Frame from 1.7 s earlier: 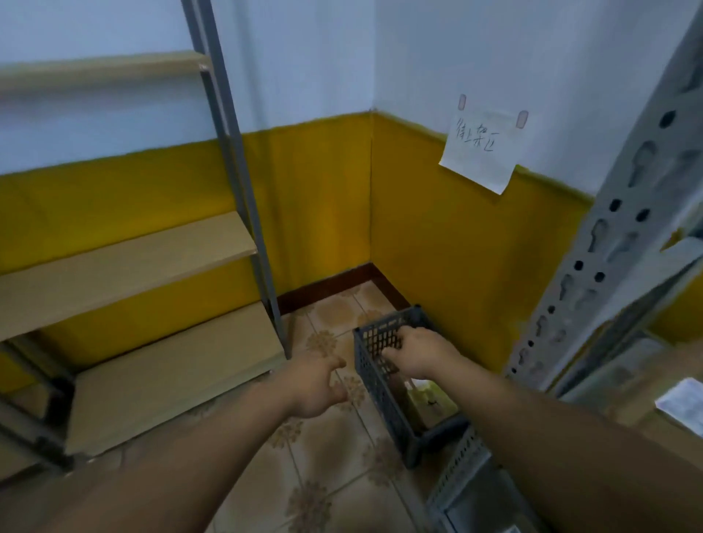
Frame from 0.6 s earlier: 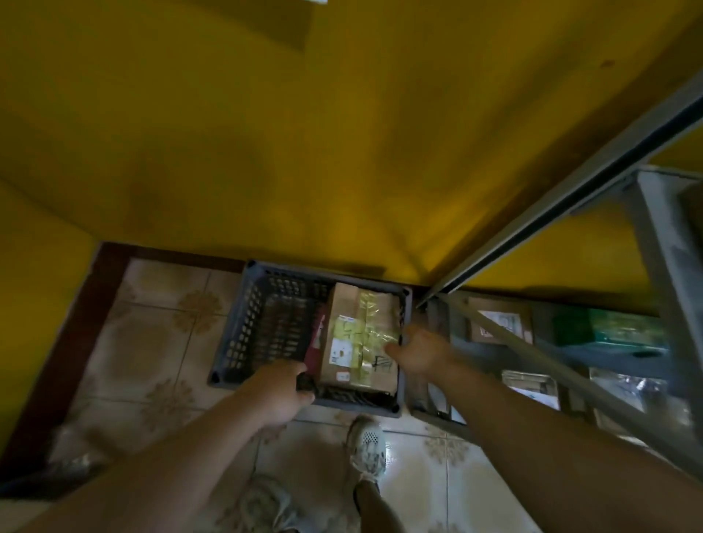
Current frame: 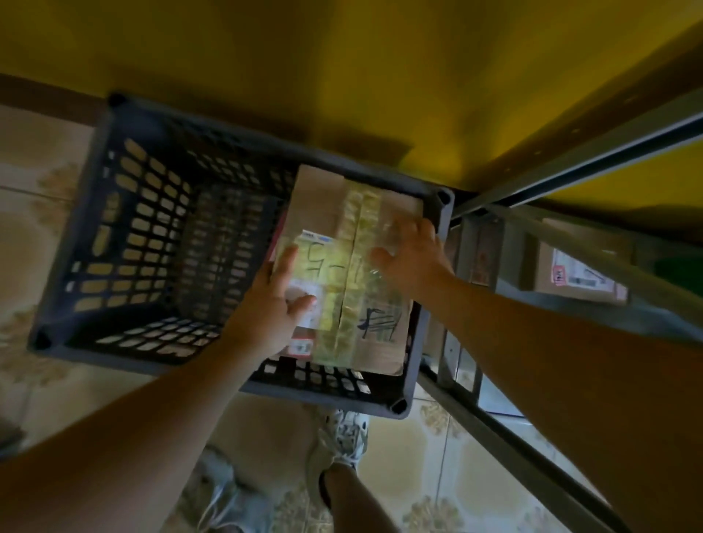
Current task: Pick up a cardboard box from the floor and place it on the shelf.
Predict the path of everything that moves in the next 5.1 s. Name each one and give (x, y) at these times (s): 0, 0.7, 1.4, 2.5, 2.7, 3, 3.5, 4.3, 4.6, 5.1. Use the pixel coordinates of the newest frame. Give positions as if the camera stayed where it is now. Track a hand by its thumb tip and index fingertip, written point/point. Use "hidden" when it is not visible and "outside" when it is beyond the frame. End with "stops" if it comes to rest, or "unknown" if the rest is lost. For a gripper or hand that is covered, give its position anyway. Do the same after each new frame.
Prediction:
large cardboard box with yellow tape: (347, 273) (321, 266) hidden hidden hidden hidden hidden hidden hidden hidden
left hand: (313, 291)/(291, 241) (254, 297)/(229, 232) unknown
right hand: (375, 247)/(400, 219) (365, 232)/(442, 192) unknown

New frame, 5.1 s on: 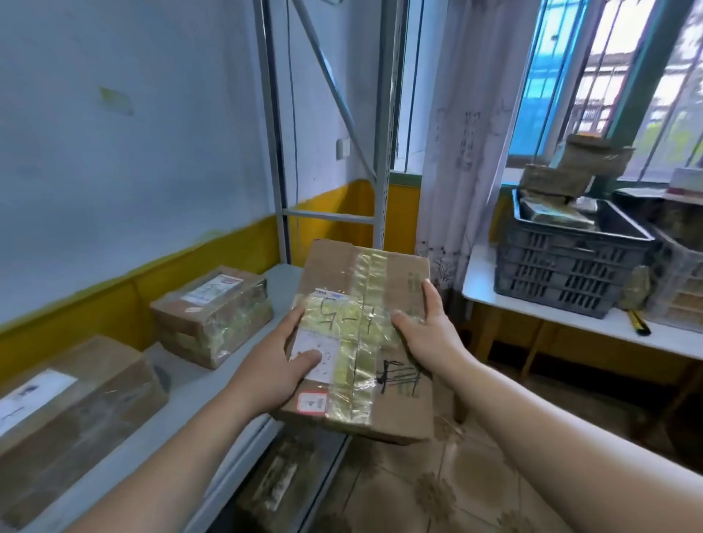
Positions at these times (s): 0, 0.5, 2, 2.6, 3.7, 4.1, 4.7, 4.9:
large cardboard box with yellow tape: (360, 339) (339, 288) (290, 355) (312, 327) (322, 276) (308, 275) (282, 272) (280, 271)
taped cardboard box with white label and red stripe: (212, 314) (212, 314) (212, 314) (212, 314) (219, 302) (205, 309) (202, 306) (203, 303)
left hand: (318, 345)/(303, 297) (314, 293)/(296, 267) (255, 355)/(219, 355) (313, 346)/(274, 341) (269, 282)/(241, 275) (246, 289)/(224, 279) (249, 287)/(213, 280) (251, 285)/(214, 280)
right hand: (393, 306)/(426, 273) (356, 265)/(373, 247) (297, 318)/(285, 304) (321, 301)/(316, 289) (312, 267)/(305, 256) (298, 266)/(292, 255) (270, 264)/(266, 254) (268, 264)/(264, 254)

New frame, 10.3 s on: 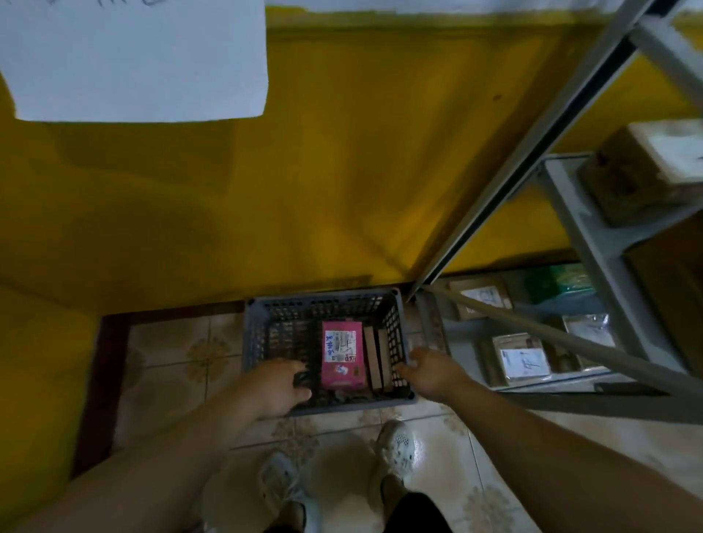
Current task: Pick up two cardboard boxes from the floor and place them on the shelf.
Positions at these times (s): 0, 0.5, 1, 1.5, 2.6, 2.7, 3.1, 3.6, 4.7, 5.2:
flat cardboard box marked 4-1: (371, 357) (371, 357) (371, 357) (368, 347) (344, 320) (339, 324) (317, 322) (269, 315) hidden hidden
flat cardboard box marked 1-5: (384, 357) (384, 357) (384, 357) (382, 350) (365, 337) (361, 342) (359, 327) (361, 306) outside hidden
left hand: (314, 386)/(307, 366) (347, 367)/(343, 356) (354, 354)/(343, 333) (353, 354)/(343, 332) (334, 323)/(335, 325) (329, 326)/(329, 330) (302, 321)/(298, 317) (230, 315)/(220, 291) unknown
right hand: (397, 364)/(407, 361) (370, 349)/(376, 346) (367, 360)/(373, 337) (365, 353)/(372, 337) (353, 311)/(362, 297) (354, 307)/(358, 299) (365, 312)/(372, 290) (388, 273)/(400, 252) unknown

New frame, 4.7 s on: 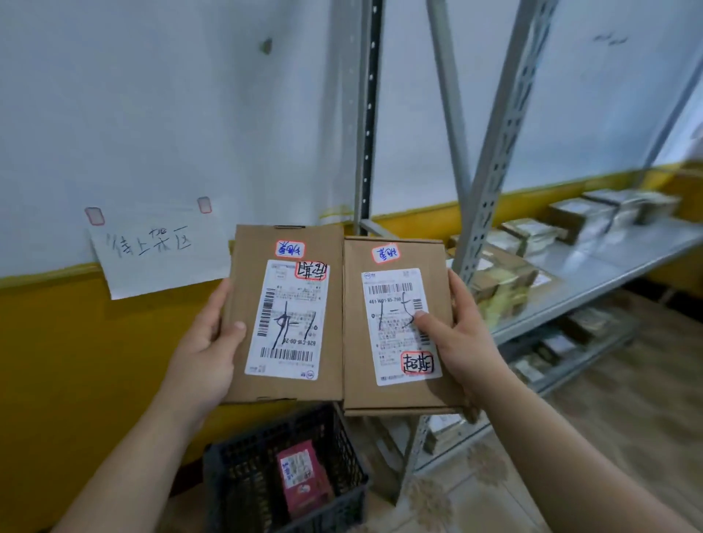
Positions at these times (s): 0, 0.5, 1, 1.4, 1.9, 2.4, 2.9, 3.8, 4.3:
flat cardboard box marked 4-1: (286, 314) outside outside outside outside (689, 211) (637, 208) (619, 252) (597, 265)
flat cardboard box marked 1-5: (400, 325) outside outside outside outside outside (670, 210) (650, 233) (648, 244)
left hand: (240, 314)/(230, 269) (674, 349)/(678, 296) outside outside outside (673, 207)/(664, 192) (627, 205)/(617, 193) (621, 250)/(602, 244) (602, 263)/(582, 260)
right hand: (414, 313)/(439, 268) outside outside outside outside outside (681, 200)/(684, 188) (650, 228)/(640, 216) (657, 248)/(643, 245)

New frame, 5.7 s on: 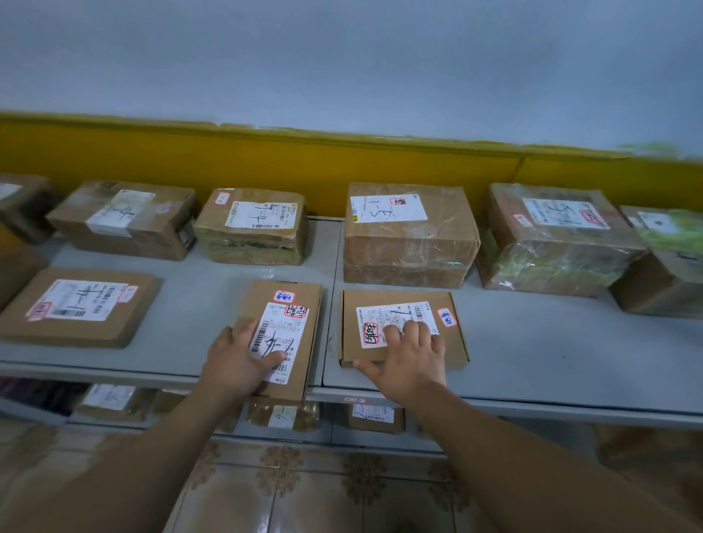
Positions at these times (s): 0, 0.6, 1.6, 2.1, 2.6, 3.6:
flat cardboard box marked 4-1: (279, 340) (278, 338) (303, 292) (511, 283) (604, 285) (228, 307)
left hand: (284, 351)/(257, 321) (275, 354)/(245, 320) (260, 318)/(255, 267) (456, 305)/(458, 243) (549, 311)/(546, 247) (179, 315)/(184, 275)
right hand: (357, 353)/(389, 326) (340, 348)/(362, 320) (328, 330)/(343, 301) (538, 333)/(559, 298) (649, 334)/(656, 299) (303, 311)/(323, 284)

